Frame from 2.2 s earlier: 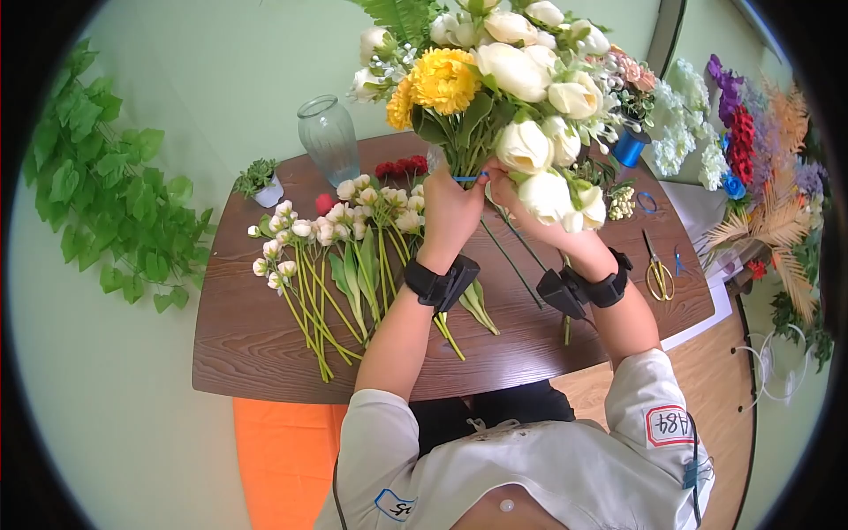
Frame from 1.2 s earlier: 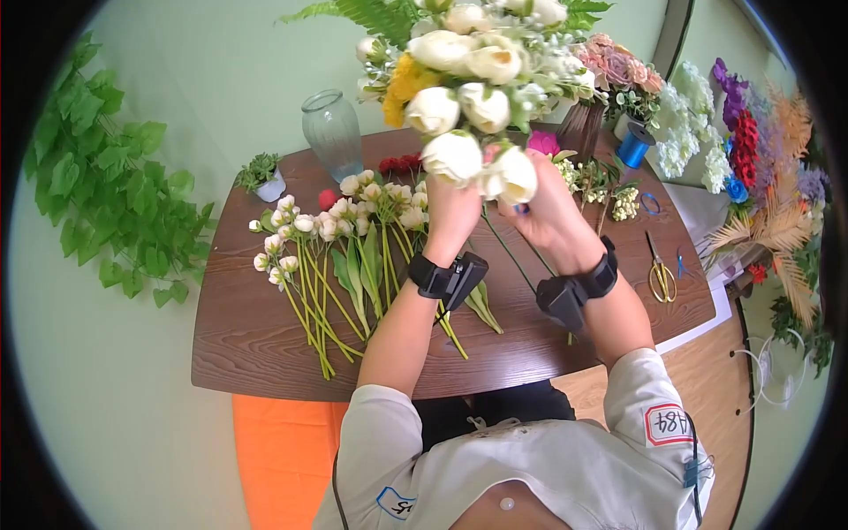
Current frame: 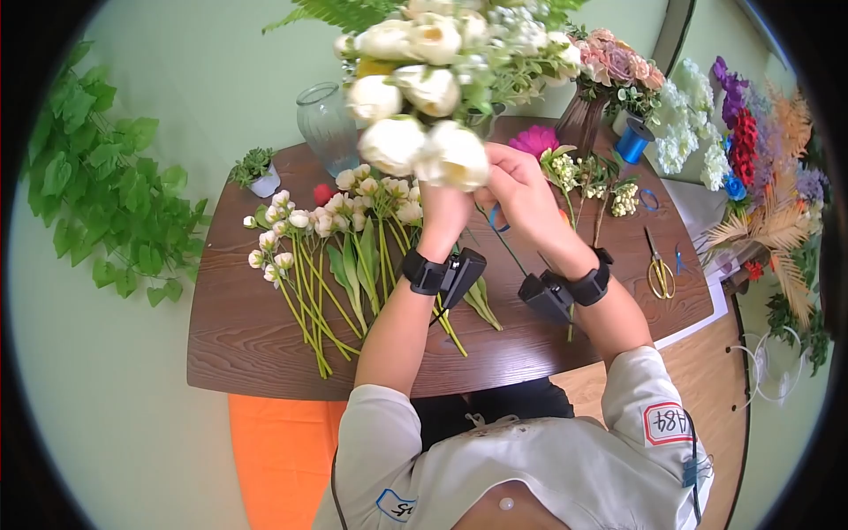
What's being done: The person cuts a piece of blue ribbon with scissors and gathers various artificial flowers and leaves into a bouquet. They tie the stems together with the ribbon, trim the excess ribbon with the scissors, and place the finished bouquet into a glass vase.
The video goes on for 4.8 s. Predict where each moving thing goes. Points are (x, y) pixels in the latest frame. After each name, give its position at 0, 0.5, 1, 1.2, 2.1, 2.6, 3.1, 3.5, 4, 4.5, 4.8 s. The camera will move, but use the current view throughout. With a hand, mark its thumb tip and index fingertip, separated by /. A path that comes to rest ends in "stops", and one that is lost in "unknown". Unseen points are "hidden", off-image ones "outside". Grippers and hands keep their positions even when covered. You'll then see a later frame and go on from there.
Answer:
white and yellow flower bouquet: (437, 73) (420, 81) (435, 73) (438, 66) (467, 72) (473, 71) (481, 74) (487, 74) (477, 69) stops
piece of blue ribbon: (496, 216) (472, 160) (483, 152) (515, 170) (465, 169) (468, 169) (482, 163) stops
left hand: (470, 162)/(467, 169) (482, 150)/(485, 159) (484, 157)/(490, 158) (477, 150)/(480, 153) (492, 159)/(489, 163) (495, 157)/(496, 169) (494, 158)/(494, 160) (491, 163)/(488, 159) (496, 163)/(493, 166) stops
right hand: (481, 166)/(464, 175) (494, 154)/(494, 161) (497, 156)/(505, 160) (502, 162)/(513, 161) (509, 159)/(515, 152) (501, 152)/(502, 145) (505, 159)/(495, 156) (507, 164)/(496, 166) (507, 161)/(497, 165) stops

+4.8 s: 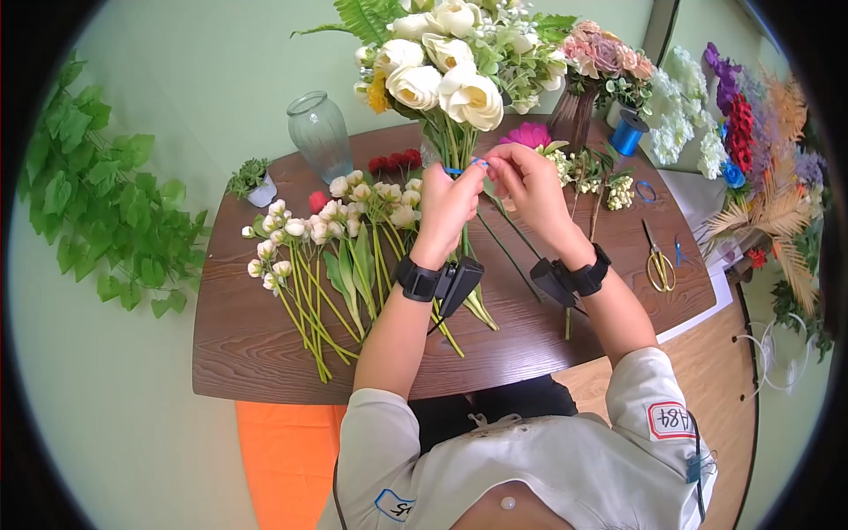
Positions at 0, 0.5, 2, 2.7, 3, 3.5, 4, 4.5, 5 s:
left hand: (483, 164)/(479, 172) (484, 165)/(480, 164) (471, 160)/(471, 169) (487, 165)/(482, 165) (482, 166)/(482, 162) (489, 168)/(484, 168) (499, 179)/(497, 159) (482, 168)/(483, 163) (484, 165)/(485, 170)
right hand: (492, 165)/(486, 161) (497, 161)/(496, 151) (480, 170)/(484, 164) (499, 151)/(485, 144) (497, 156)/(482, 152) (499, 152)/(492, 157) (506, 145)/(489, 151) (508, 165)/(496, 159) (506, 160)/(494, 151)

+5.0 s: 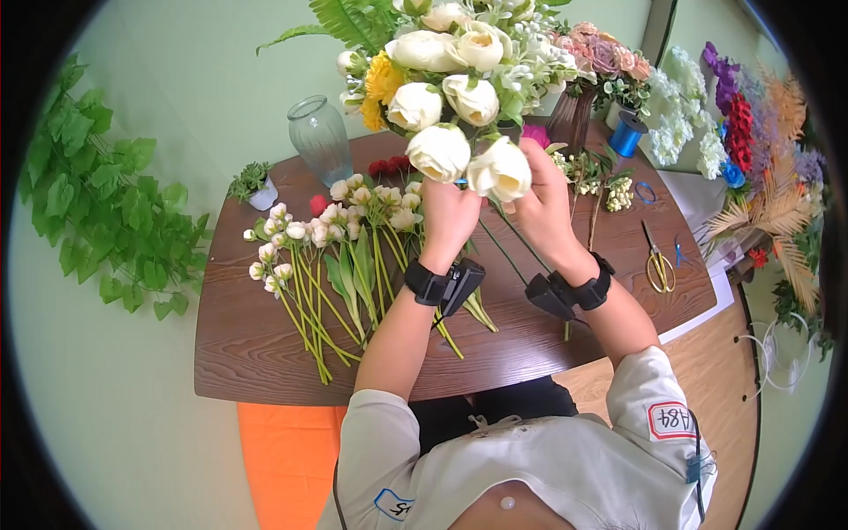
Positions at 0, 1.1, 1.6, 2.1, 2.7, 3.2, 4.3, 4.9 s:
white and yellow flower bouquet: (453, 82) (456, 83) (458, 85) (461, 80) (473, 89) (465, 100) (466, 77) (467, 75)
left hand: (481, 168)/(482, 174) (474, 169)/(472, 174) (465, 169)/(463, 166) (467, 161)/(453, 143) (470, 173)/(465, 177) (469, 176)/(466, 166) (467, 161)/(462, 151) (470, 160)/(465, 150)
right hand: (502, 163)/(490, 155) (529, 127)/(516, 114) (480, 180)/(474, 164) (476, 175)/(475, 169) (482, 177)/(482, 168) (480, 185)/(473, 160) (486, 182)/(488, 195) (493, 189)/(489, 185)

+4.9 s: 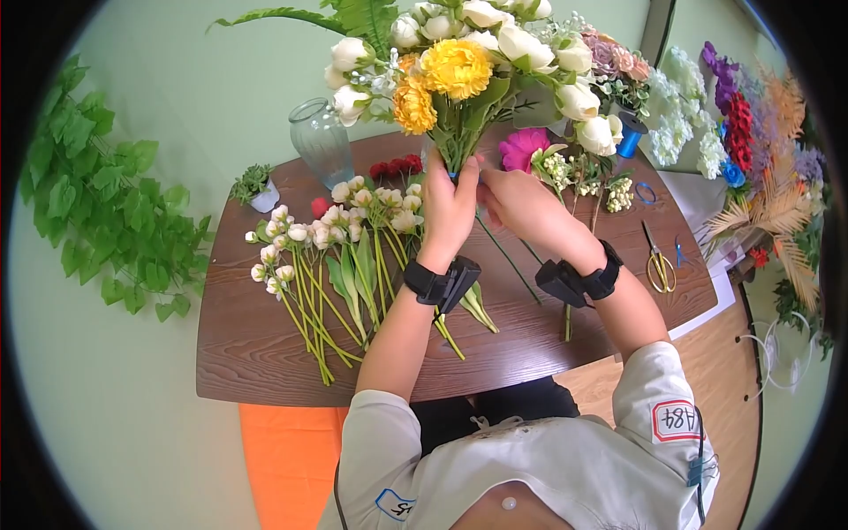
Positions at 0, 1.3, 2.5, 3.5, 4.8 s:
white and yellow flower bouquet: (466, 77) (460, 84) (472, 86) (463, 85) (449, 77)
piece of blue ribbon: (456, 175) (493, 164) (481, 185) (452, 181) (480, 162)
left hand: (470, 161)/(465, 152) (486, 160)/(482, 167) (487, 174)/(483, 159) (470, 164)/(468, 154) (473, 158)/(473, 170)
right hand: (493, 190)/(489, 187) (520, 167)/(525, 145) (497, 178)/(497, 172) (477, 193)/(474, 162) (497, 164)/(496, 156)

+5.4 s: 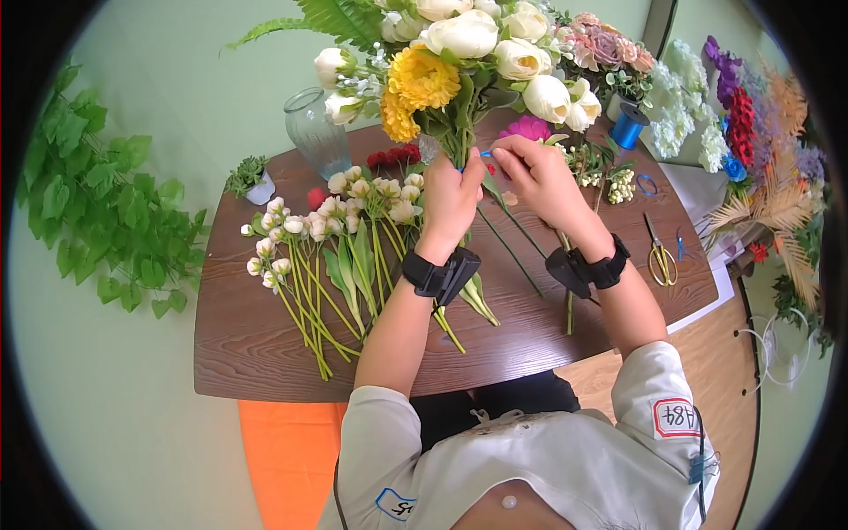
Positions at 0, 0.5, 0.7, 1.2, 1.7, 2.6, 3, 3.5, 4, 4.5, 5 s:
white and yellow flower bouquet: (450, 69) (450, 66) (448, 65) (434, 69) (441, 63) (451, 61) (450, 62) (462, 63) (479, 69) (466, 67) (469, 60)
gold-handled scissors: (659, 250) (659, 250) (659, 250) (659, 250) (659, 250) (662, 257) (660, 240) (536, 224) (528, 221) (638, 238) (651, 253)
left hand: (473, 149)/(473, 177) (473, 149)/(468, 176) (472, 149)/(467, 177) (468, 153)/(467, 166) (472, 154)/(468, 172) (473, 150)/(472, 160) (473, 146)/(471, 161) (484, 151)/(478, 171) stops
right hand: (501, 155)/(499, 151) (548, 160)/(542, 156) (557, 161)/(552, 157) (665, 185)/(665, 178) (672, 257)/(677, 258) (666, 270)/(667, 266) (654, 262)/(651, 241) (542, 246)/(517, 234) (525, 225)/(513, 232) (627, 224)/(639, 235) (648, 254)/(659, 257)

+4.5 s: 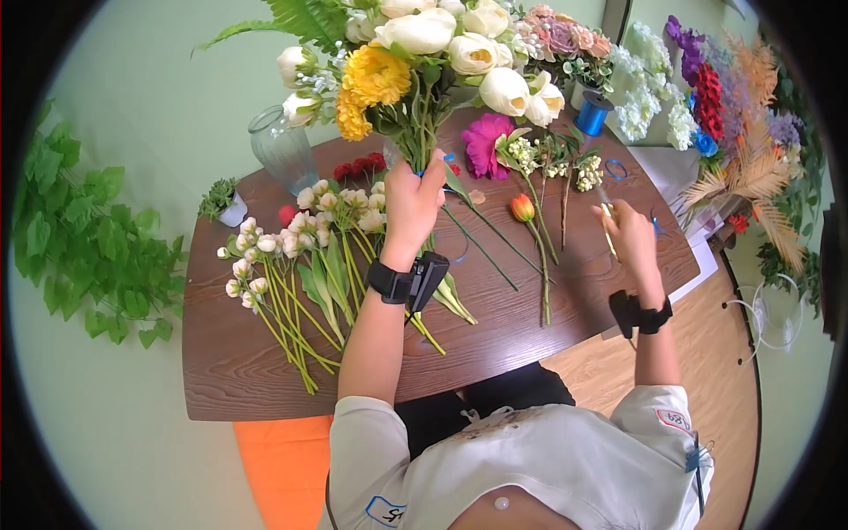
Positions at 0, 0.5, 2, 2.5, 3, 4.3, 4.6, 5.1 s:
white and yellow flower bouquet: (416, 72) (419, 65) (440, 22) outside outside outside (364, 13) (375, 15)
gold-handled scissors: (607, 223) (625, 236) hidden hidden (626, 230) stops
left hand: (440, 154)/(438, 165) (443, 155)/(440, 168) (435, 99)/(436, 79) (402, 44)/(399, 31) (405, 33)/(405, 49) (392, 31)/(390, 45) (394, 53)/(393, 69) (397, 62)/(395, 76)
right hand: (596, 210)/(609, 220) (623, 238)/(634, 239) (421, 91)/(425, 55) (372, 51)/(388, 4) (393, 90)/(398, 73) (379, 88)/(389, 87) (384, 104)/(393, 95) (383, 106)/(386, 103)

